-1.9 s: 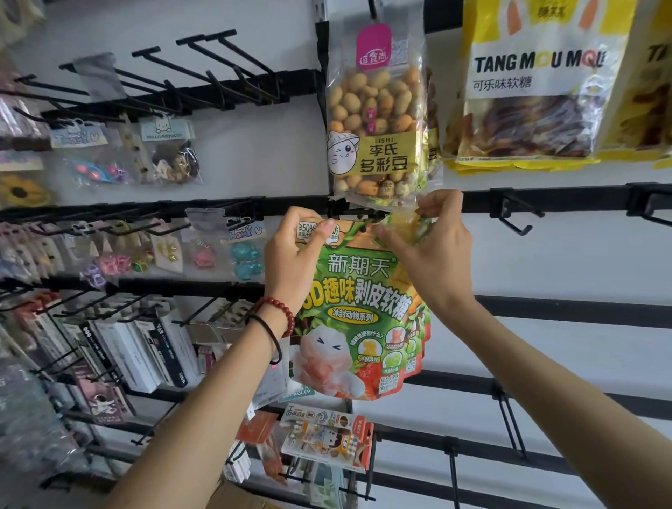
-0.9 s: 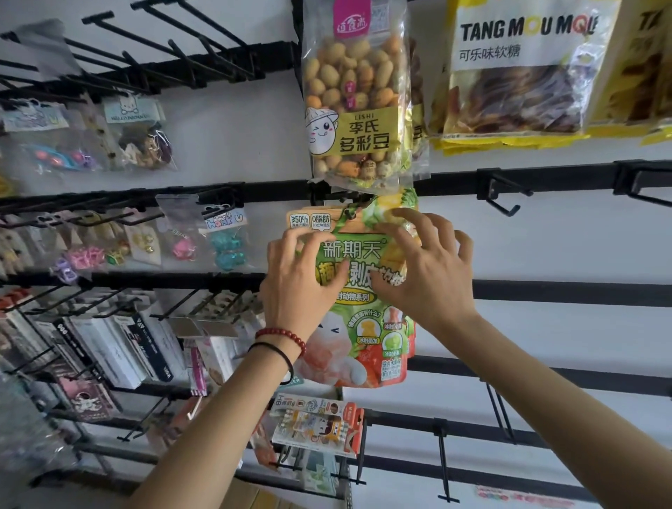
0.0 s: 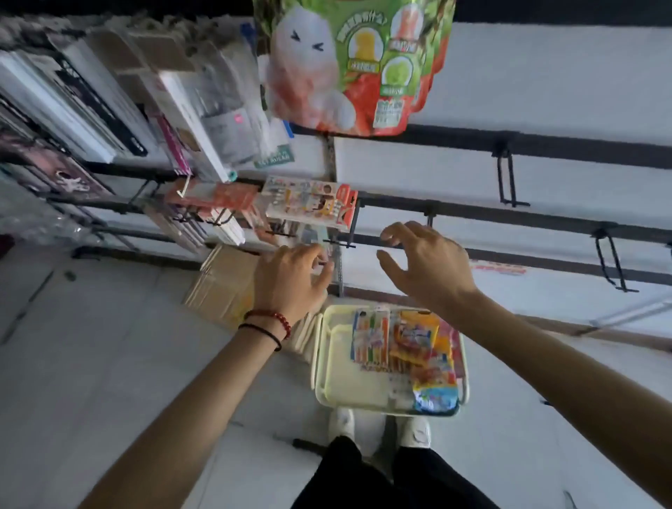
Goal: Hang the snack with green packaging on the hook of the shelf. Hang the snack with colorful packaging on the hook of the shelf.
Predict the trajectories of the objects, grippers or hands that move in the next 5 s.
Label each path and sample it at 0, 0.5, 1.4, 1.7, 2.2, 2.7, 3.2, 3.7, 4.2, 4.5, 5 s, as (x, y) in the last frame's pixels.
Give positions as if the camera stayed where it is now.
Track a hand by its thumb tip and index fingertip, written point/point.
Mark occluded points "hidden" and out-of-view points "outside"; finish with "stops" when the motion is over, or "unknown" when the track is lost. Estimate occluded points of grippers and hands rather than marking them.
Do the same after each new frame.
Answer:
colorful pencil candy packet: (369, 336) (369, 336) (374, 332) (373, 333) (374, 339) (363, 355) (369, 339) (467, 377) outside outside outside
colorful pencil candy packet: hidden hidden (394, 348) (394, 348) (396, 344) (383, 345) (409, 322) (548, 381) outside outside outside
left hand: (329, 261)/(322, 264) (342, 327)/(336, 318) (374, 318)/(357, 312) (366, 310)/(352, 310) (371, 316)/(356, 309) (358, 341)/(354, 341) (351, 327)/(345, 329) (433, 308)/(424, 300) outside outside outside
right hand: (378, 246)/(381, 229) (406, 334)/(410, 326) (393, 317)/(397, 309) (390, 314)/(395, 304) (396, 316)/(392, 312) (383, 323)/(385, 319) (414, 309)/(413, 306) (569, 341)/(564, 332) outside outside outside

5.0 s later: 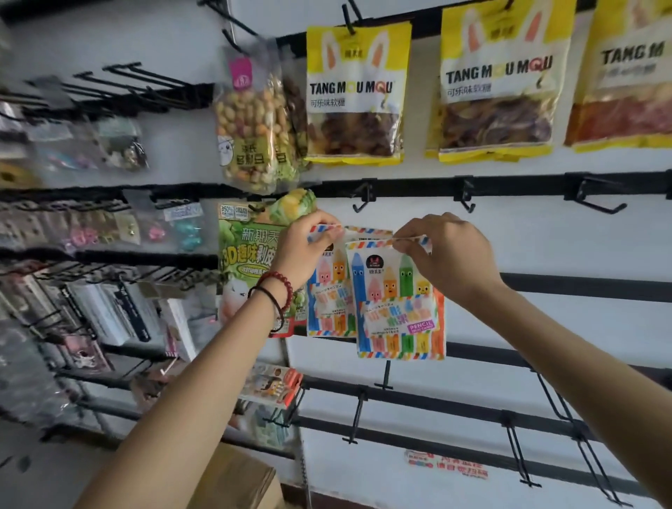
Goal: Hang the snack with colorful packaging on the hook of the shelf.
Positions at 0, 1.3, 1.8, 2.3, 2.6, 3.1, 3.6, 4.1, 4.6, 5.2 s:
colorful pencil candy packet: (332, 285) (358, 255) (362, 254) hidden hidden hidden hidden hidden hidden hidden
colorful pencil candy packet: (398, 299) (375, 263) (373, 257) (368, 263) (367, 257) (371, 247) stops
left hand: (343, 226)/(339, 230) (344, 203)/(342, 204) (345, 202)/(337, 207) (347, 208)/(335, 207) (345, 213)/(333, 196) (347, 261)/(344, 252) (344, 441)/(344, 430) outside outside outside
right hand: (399, 238)/(396, 236) (359, 199)/(363, 200) (359, 195)/(361, 195) (371, 204)/(370, 199) (385, 217)/(377, 197) (375, 265)/(380, 248) (373, 422)/(374, 412) outside/(369, 506) outside outside

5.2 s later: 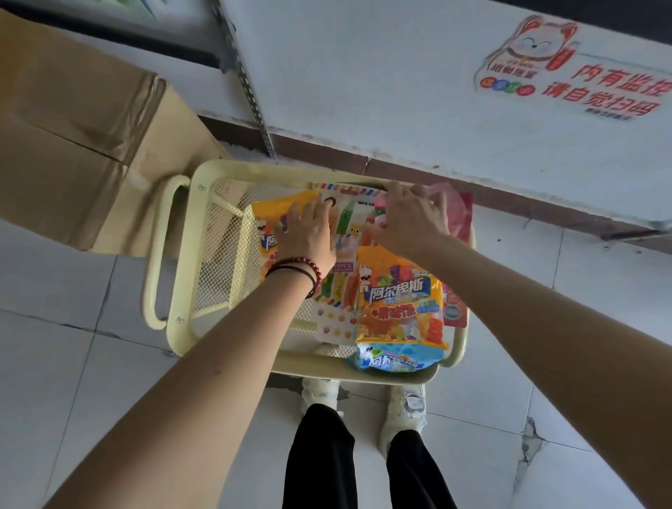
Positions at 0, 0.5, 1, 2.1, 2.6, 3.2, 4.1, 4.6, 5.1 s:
colorful pencil candy packet: (344, 244) (289, 299) (282, 289) (282, 238) (336, 242) hidden hidden hidden hidden
orange gummy bag with blue logo: (278, 229) (232, 255) (218, 386) stops
pink gummy pouch: (439, 215) (407, 318) (400, 318) (368, 301) (382, 283) stops
left hand: (332, 240)/(326, 199) (298, 250)/(316, 225) (276, 231)/(284, 232) (268, 201)/(266, 202) (339, 210)/(319, 186) unknown
right hand: (364, 222)/(387, 192) (367, 233)/(376, 222) (378, 243)/(385, 224) (341, 241)/(349, 191) (373, 203)/(370, 190) unknown

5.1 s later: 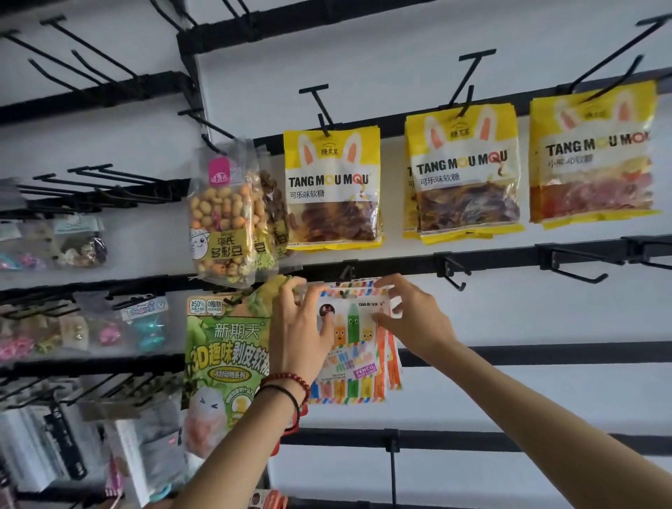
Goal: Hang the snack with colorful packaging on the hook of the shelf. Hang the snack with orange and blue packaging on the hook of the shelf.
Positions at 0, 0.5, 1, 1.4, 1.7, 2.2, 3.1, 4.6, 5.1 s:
left hand: (330, 315)/(325, 291) (348, 349)/(342, 325) (352, 451)/(345, 437) outside outside outside outside outside outside
right hand: (370, 310)/(376, 282) (373, 338)/(379, 299) (398, 433)/(400, 411) outside outside outside outside outside outside

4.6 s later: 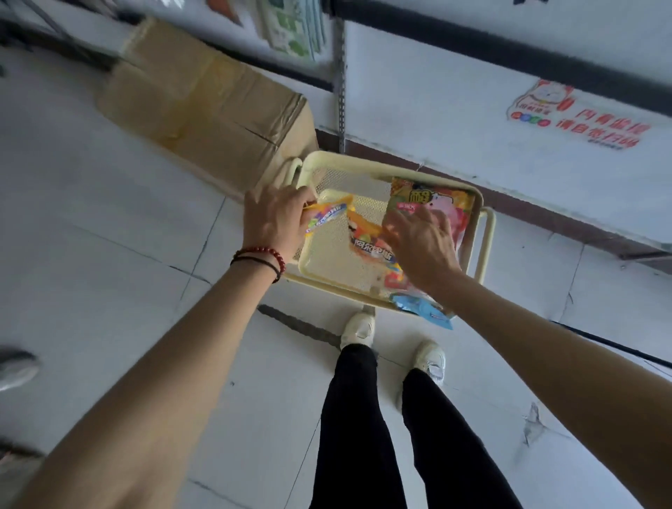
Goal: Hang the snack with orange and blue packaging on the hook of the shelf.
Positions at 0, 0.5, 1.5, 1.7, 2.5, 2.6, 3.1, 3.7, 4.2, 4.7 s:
orange gummy bag with blue logo: (371, 241) (577, 166) hidden hidden hidden hidden hidden hidden hidden hidden
left hand: (314, 205)/(310, 199) outside unknown
right hand: (380, 228)/(386, 221) (632, 63)/(608, 66) unknown

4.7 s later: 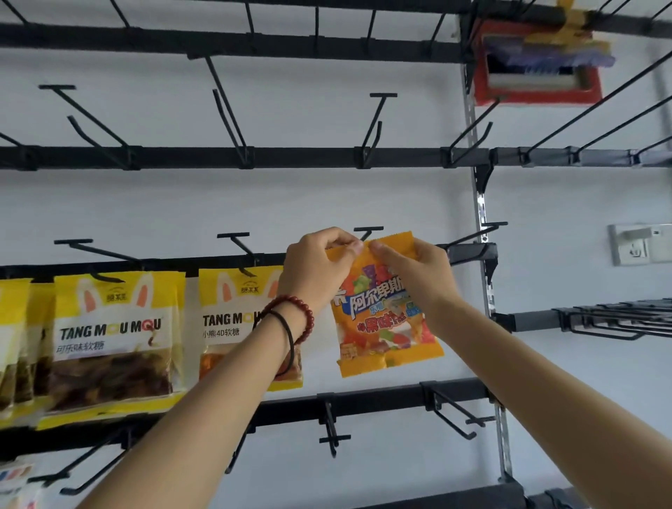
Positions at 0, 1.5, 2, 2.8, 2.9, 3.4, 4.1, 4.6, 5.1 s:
left hand: (359, 238)/(359, 243) (85, 456)/(82, 460) outside unknown
right hand: (373, 240)/(376, 255) (134, 493)/(153, 463) outside unknown

